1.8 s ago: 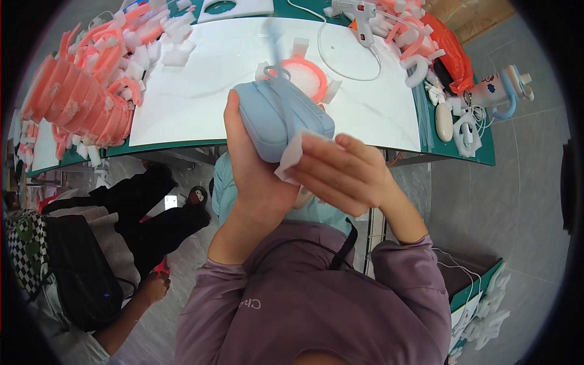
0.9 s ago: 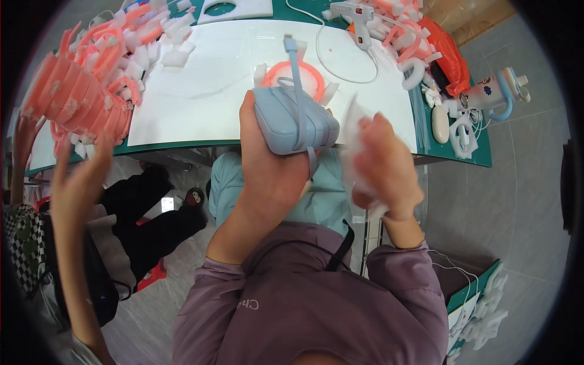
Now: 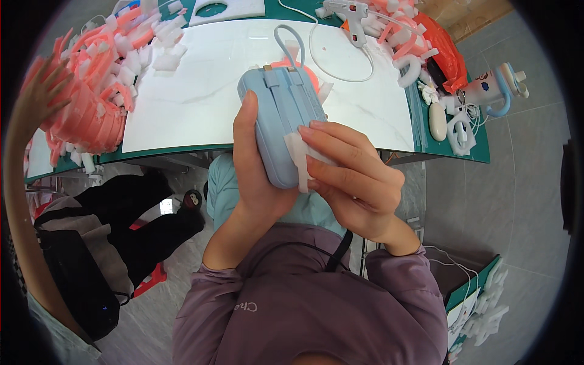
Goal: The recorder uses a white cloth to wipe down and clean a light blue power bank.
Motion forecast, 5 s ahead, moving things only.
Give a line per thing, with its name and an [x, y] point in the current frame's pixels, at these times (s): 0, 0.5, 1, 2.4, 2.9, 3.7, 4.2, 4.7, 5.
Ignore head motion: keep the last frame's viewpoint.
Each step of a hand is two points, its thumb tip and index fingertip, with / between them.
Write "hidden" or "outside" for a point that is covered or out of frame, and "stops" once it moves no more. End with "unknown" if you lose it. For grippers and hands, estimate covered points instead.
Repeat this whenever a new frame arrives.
light blue power bank: [281, 123] [308, 155] [300, 168] [261, 115] [321, 88] [303, 73] [250, 21] [217, 26] [209, 22]
white wiping cloth: [303, 157] [321, 146] [316, 136] [302, 118] [360, 143] [300, 143] [258, 78] [242, 87] [241, 100]
beige earbud case: [300, 218] [302, 227] [303, 234] [292, 206] [280, 180] [286, 177] [255, 109] [259, 124] [251, 126]
left hand: [238, 103]/[288, 80] [288, 146]/[322, 123] [274, 154]/[314, 134] [227, 121]/[258, 89] [307, 22]/[302, 22] outside outside [177, 13]/outside [164, 9]/outside
right hand: [312, 183]/[306, 159] [317, 154]/[326, 137] [311, 145]/[328, 144] [277, 169]/[290, 149] [371, 131]/[335, 107] [334, 123]/[302, 104] [266, 61]/[250, 53] [245, 83]/[236, 79] [247, 88]/[241, 88]

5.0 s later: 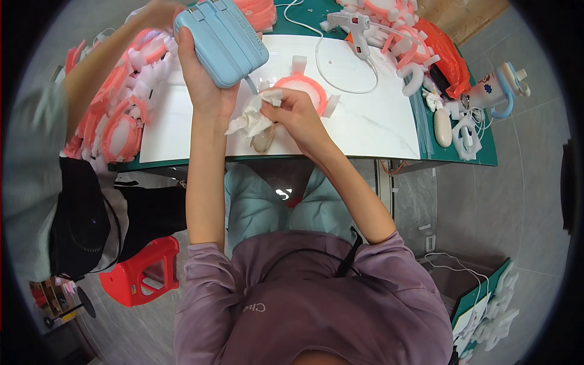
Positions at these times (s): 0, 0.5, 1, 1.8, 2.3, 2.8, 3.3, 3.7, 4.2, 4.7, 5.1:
light blue power bank: [222, 42] [214, 35] [205, 44] [222, 56] [258, 57] [293, 50] [346, 53] [340, 48] [306, 70] [299, 61] [245, 53]
white wiping cloth: [254, 115] [263, 123] [335, 92] [381, 115] [361, 102] [337, 88] [308, 74] [299, 58] [306, 27] [223, 39] [235, 40]
beige earbud case: [264, 139] [267, 133] [269, 127] [279, 136] [287, 139] [287, 138] [294, 137] [299, 136] [280, 143] stops
left hand: [179, 31]/[209, 12] [172, 21]/[198, 5] [164, 35]/[201, 14] [176, 48]/[222, 20] [214, 43]/[253, 24] [255, 42]/[264, 19] [305, 89]/[307, 56] [302, 73]/[285, 48] [292, 40]/[282, 21] [236, 49]/[226, 30] [276, 72]/[254, 49]
right hand: [259, 104]/[253, 103] [261, 118]/[261, 108] [346, 96]/[333, 78] [390, 104]/[388, 95] [286, 52]/[292, 40] [281, 72]/[300, 31] [381, 61]/[320, 25] [375, 57]/[313, 21] [313, 76]/[275, 48] [329, 81]/[271, 33] [250, 99]/[254, 34]

